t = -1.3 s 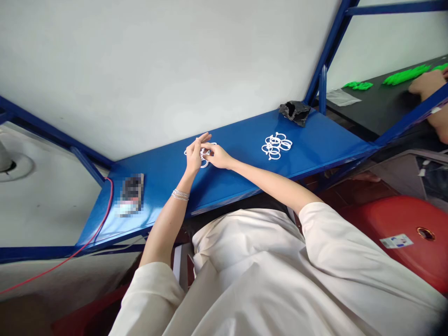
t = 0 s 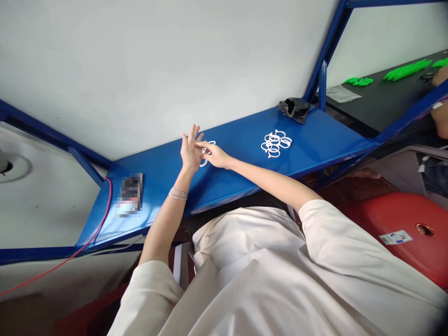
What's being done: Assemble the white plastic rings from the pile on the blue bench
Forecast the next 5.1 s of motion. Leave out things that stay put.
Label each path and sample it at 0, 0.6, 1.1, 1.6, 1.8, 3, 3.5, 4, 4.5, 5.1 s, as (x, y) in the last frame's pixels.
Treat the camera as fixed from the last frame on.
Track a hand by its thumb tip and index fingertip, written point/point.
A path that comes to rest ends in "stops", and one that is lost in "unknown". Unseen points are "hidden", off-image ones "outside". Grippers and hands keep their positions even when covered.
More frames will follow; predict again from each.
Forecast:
white plastic ring: hidden (280, 134) (273, 135) (268, 130) (235, 135) (207, 142) (206, 138) (208, 143) stops
left hand: (178, 132)/(197, 122) (185, 131)/(198, 122) (218, 146)/(216, 144) (218, 147)/(217, 145) (219, 143)/(217, 144) (206, 134)/(200, 149) (209, 139)/(210, 142) (211, 137)/(209, 144) (214, 142)/(212, 152) (213, 141)/(208, 154)
right hand: (202, 156)/(189, 146) (205, 150)/(196, 149) (276, 135)/(270, 132) (270, 129)/(266, 128) (236, 132)/(234, 133) (205, 129)/(219, 140) (205, 149)/(205, 134) (210, 145)/(206, 142) (211, 141)/(215, 151) (213, 139)/(220, 147)

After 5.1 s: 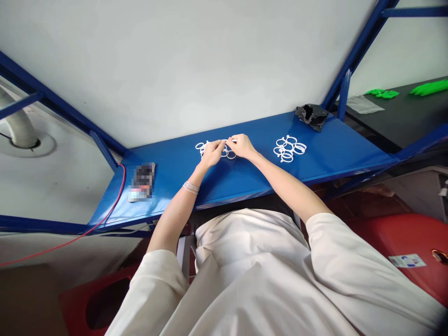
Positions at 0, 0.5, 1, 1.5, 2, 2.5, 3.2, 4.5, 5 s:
white plastic ring: hidden hidden hidden (240, 135) (229, 140) (229, 144) (229, 141) (223, 143) hidden
left hand: (227, 140)/(220, 152) (225, 142)/(222, 150) (219, 145)/(215, 151) (220, 146)/(217, 148) (225, 143)/(222, 142) (231, 142)/(226, 149) (230, 138)/(224, 146) (222, 133)/(221, 144) unknown
right hand: (227, 138)/(234, 146) (222, 136)/(222, 141) (259, 134)/(267, 133) (240, 141)/(232, 135) (230, 142)/(225, 137) (228, 144)/(232, 150) (224, 134)/(230, 150) (228, 144)/(219, 139) (229, 143)/(222, 139)

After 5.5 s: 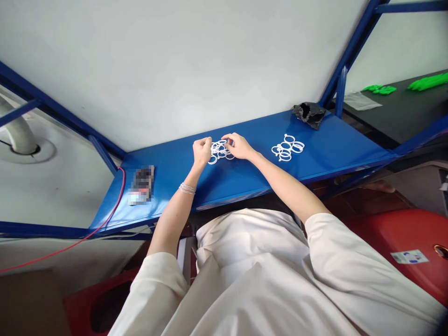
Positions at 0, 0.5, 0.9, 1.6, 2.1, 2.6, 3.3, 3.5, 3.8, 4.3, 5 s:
white plastic ring: (289, 139) (289, 139) (284, 135) (226, 137) (224, 141) (224, 141) (220, 144) hidden hidden hidden hidden
left hand: (212, 136)/(204, 149) (213, 139)/(212, 148) (218, 144)/(217, 145) (222, 141)/(220, 141) (225, 139)/(220, 146) (222, 134)/(212, 147) (220, 131)/(215, 145) (220, 131)/(217, 140) (216, 129)/(219, 143) (210, 125)/(214, 145) (210, 130)/(204, 147)
right hand: (225, 145)/(220, 141) (227, 143)/(223, 140) (282, 135)/(276, 130) (228, 138)/(229, 137) (219, 143)/(225, 142) (220, 133)/(230, 140) (221, 141)/(218, 136) (219, 141)/(217, 138) (220, 141)/(216, 135) (220, 141)/(217, 138) (222, 145)/(217, 143)

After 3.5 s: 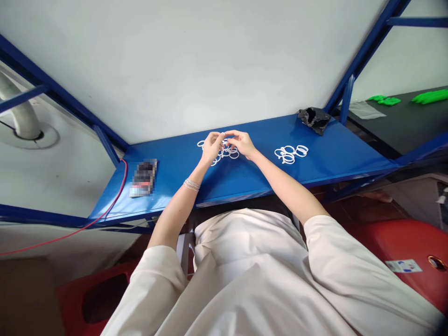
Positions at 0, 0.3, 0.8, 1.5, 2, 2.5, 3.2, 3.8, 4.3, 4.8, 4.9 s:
white plastic ring: hidden hidden hidden (279, 152) (279, 152) (275, 152) (274, 140) (229, 137) stops
left hand: (226, 130)/(223, 138) (222, 127)/(224, 141) (217, 123)/(220, 143) (217, 128)/(209, 144) (221, 142)/(219, 142) (222, 143)/(219, 141) (223, 142)/(221, 140) (231, 140)/(227, 142) (228, 133)/(220, 145) (229, 137)/(216, 147) (229, 137)/(216, 148)
right hand: (225, 140)/(223, 136) (226, 139)/(221, 134) (225, 139)/(222, 136) (227, 143)/(222, 141) (232, 143)/(226, 142) (278, 151)/(270, 152) (280, 138)/(275, 138) (231, 138)/(231, 136) (225, 144)/(227, 142) unknown

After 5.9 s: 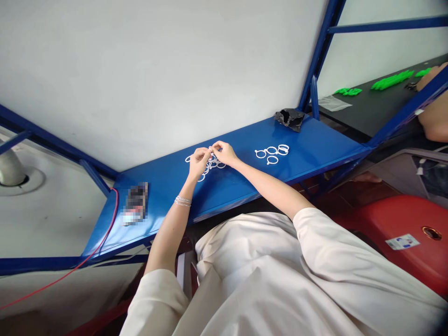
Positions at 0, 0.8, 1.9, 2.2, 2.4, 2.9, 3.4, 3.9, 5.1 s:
left hand: (212, 149)/(209, 159) (205, 149)/(200, 160) (206, 152)/(207, 155) (206, 154)/(208, 154) stops
right hand: (209, 147)/(212, 150) (207, 148)/(216, 155) (208, 152)/(216, 156) (209, 153)/(216, 157) stops

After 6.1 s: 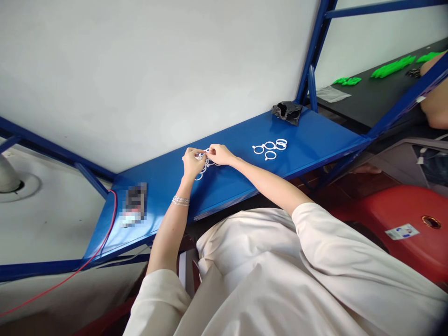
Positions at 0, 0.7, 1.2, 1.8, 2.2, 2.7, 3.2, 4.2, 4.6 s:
white plastic ring: (258, 149) (256, 149) (211, 149) (213, 152) (213, 152) (214, 152) (213, 152) (211, 153) (210, 151)
left hand: (204, 155)/(206, 153) (207, 154)/(207, 153) (211, 153)/(210, 154) (213, 155)/(212, 154) (214, 155)/(212, 154) (215, 155)/(213, 156) (216, 153)/(213, 156) (211, 147)/(205, 160) (207, 146)/(208, 157)
right hand: (207, 153)/(211, 155) (257, 148)/(253, 149) (212, 150)/(212, 149) (214, 154)/(215, 152) (215, 154)/(215, 152) (215, 155)/(215, 153) (215, 155)/(215, 154) (206, 156)/(217, 157) (209, 149)/(211, 146)

